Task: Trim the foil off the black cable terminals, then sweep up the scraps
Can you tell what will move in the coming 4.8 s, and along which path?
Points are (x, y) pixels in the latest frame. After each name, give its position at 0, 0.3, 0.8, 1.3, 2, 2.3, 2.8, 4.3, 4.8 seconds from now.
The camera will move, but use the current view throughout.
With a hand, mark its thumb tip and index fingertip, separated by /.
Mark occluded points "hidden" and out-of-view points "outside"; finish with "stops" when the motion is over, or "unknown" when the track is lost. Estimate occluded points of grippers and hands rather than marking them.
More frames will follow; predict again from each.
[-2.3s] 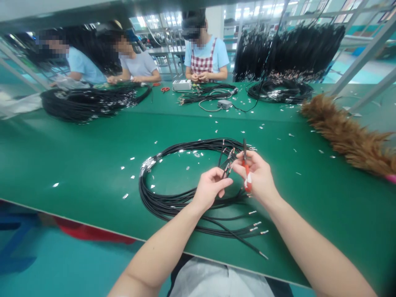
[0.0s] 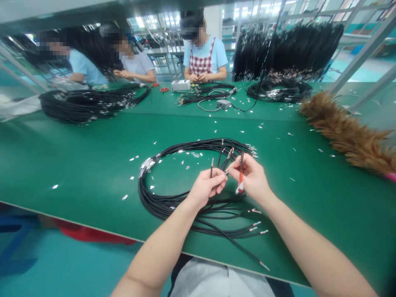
red-handled scissors: (241, 175) (241, 174) (240, 179) (237, 182) (246, 179) (233, 176) (242, 201) (253, 186) (225, 166)
bunch of black cables with foil tips: (215, 178) (216, 177) (208, 178) (209, 180) (208, 177) (214, 178) (226, 185) (221, 184) (203, 173)
left hand: (227, 175)/(225, 180) (226, 175)/(226, 181) (219, 169)/(214, 170) (222, 173)/(216, 173) (219, 169)/(214, 171) (228, 180)/(223, 180) (235, 202)/(234, 200) (238, 196)/(233, 193) (208, 163)/(208, 167)
right hand: (230, 170)/(236, 168) (229, 170)/(236, 168) (228, 179)/(234, 175) (226, 182)/(233, 178) (235, 177)/(237, 174) (230, 178)/(225, 180) (246, 202)/(244, 207) (237, 183)/(246, 177) (222, 165)/(219, 160)

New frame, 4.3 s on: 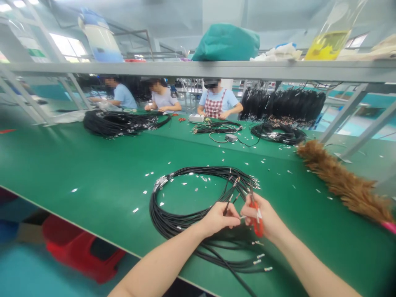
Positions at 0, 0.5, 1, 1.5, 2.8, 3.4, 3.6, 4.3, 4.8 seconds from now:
red-handled scissors: (256, 214) (231, 192) (235, 202) (230, 201) (233, 214) (235, 198) (237, 196) (238, 197) (237, 203)
bunch of black cables with foil tips: (226, 210) (212, 196) (214, 191) (209, 194) (207, 196) (222, 199) (223, 200) (220, 201) (217, 199)
left hand: (242, 223)/(237, 221) (218, 187)/(216, 191) (224, 186)/(222, 184) (216, 186)/(215, 188) (215, 190)/(213, 195) (229, 204)/(222, 203) (230, 204)/(224, 205) (226, 200)/(224, 207) (222, 195)/(220, 202)
right hand: (241, 210)/(249, 205) (228, 191)/(227, 186) (223, 193)/(232, 191) (216, 197)/(225, 195) (219, 205)/(221, 218) (225, 196)/(228, 189) (227, 195)/(231, 189) (227, 196)/(231, 192) (226, 197)/(229, 195)

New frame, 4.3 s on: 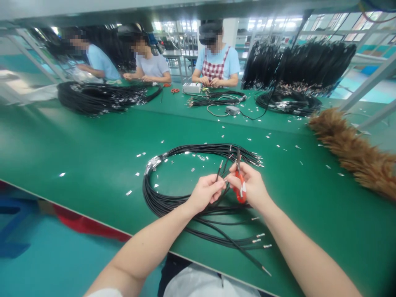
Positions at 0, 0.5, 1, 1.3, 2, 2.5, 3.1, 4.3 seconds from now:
red-handled scissors: (240, 178) (238, 184) (231, 188) (232, 189) (227, 186) (234, 196) (236, 203) (247, 209)
bunch of black cables with foil tips: (218, 182) (216, 180) (209, 179) (210, 180) (216, 183) (221, 187) (225, 192) (227, 197)
left hand: (225, 181)/(223, 188) (221, 176)/(219, 183) (215, 170)/(214, 176) (217, 172)/(217, 178) (226, 183)/(222, 187) (230, 202)/(232, 199) (233, 206)/(233, 206) (241, 211)/(231, 210)
right hand: (227, 178)/(232, 172) (225, 178)/(229, 175) (220, 186)/(228, 184) (218, 188)/(227, 184) (225, 187)/(220, 187) (234, 201)/(230, 203) (240, 206)/(236, 209) (249, 211)/(242, 214)

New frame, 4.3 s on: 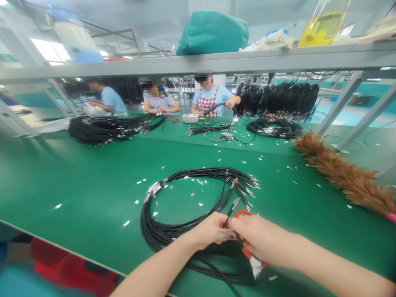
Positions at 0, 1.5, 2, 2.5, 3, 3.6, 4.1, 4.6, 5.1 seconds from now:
red-handled scissors: (246, 233) (234, 210) (236, 206) (234, 213) (234, 214) (235, 216) (239, 215) (223, 211) (228, 220)
bunch of black cables with foil tips: (226, 221) (218, 207) (209, 204) (209, 205) (210, 205) (210, 205) (206, 203) (214, 210) (219, 213)
left hand: (240, 236)/(230, 236) (226, 206)/(223, 213) (217, 197)/(216, 200) (217, 197)/(217, 202) (217, 199)/(217, 203) (217, 198)/(216, 203) (213, 195)/(213, 198) (223, 211)/(218, 213) (226, 226)/(224, 225)
right hand: (248, 235)/(242, 239) (227, 203)/(234, 205) (225, 199)/(229, 197) (224, 209)/(228, 204) (222, 212)/(229, 206) (221, 213)/(228, 206) (224, 210)/(229, 207) (221, 214)/(224, 217) (231, 222)/(230, 227)

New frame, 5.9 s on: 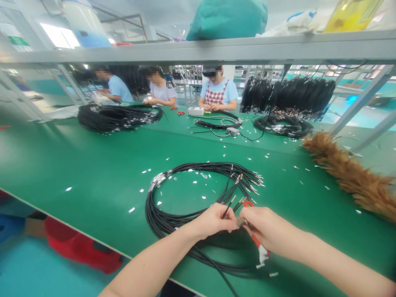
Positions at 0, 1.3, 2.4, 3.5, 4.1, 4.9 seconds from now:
red-handled scissors: (251, 226) (248, 216) (248, 211) (245, 202) (245, 205) (242, 204)
bunch of black cables with foil tips: (225, 214) (222, 207) stops
left hand: (239, 227)/(234, 228) (233, 214)/(230, 215) (235, 211)/(230, 209) (232, 210)/(226, 211) (229, 202)/(227, 208) (229, 204)/(226, 211)
right hand: (253, 225)/(250, 231) (235, 204)/(244, 208) (236, 201)/(244, 204) (233, 198)/(242, 196) (233, 199)/(243, 200) (230, 200)/(240, 200)

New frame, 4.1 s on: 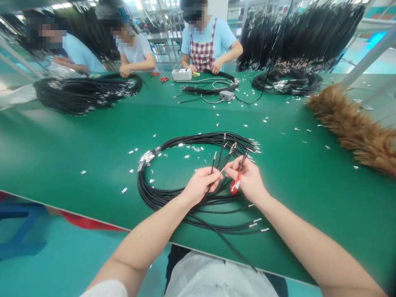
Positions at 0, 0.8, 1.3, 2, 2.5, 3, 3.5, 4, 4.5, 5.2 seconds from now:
red-handled scissors: (239, 174) (236, 174) (236, 176) (236, 181) (236, 184) (237, 184) (238, 186) (226, 181) (241, 198) (236, 185)
bunch of black cables with foil tips: (213, 177) (215, 177) (214, 177) (212, 175) (208, 174) (208, 174) (206, 174) (209, 178) (217, 185) (215, 178)
left hand: (223, 173)/(221, 179) (222, 175)/(219, 182) (226, 178)/(219, 180) (223, 176)/(217, 177) (219, 173)/(213, 174) (220, 174)/(215, 174) (218, 173)/(213, 172) (225, 181)/(217, 179) (231, 204)/(228, 201) (228, 183)/(222, 184)
right hand: (226, 170)/(237, 170) (223, 172)/(234, 170) (225, 171)/(234, 171) (223, 175)/(231, 173) (222, 186)/(229, 179) (222, 184)/(227, 181) (224, 185)/(230, 183) (224, 183)/(224, 188) (238, 199)/(237, 203) (236, 184)/(232, 191)

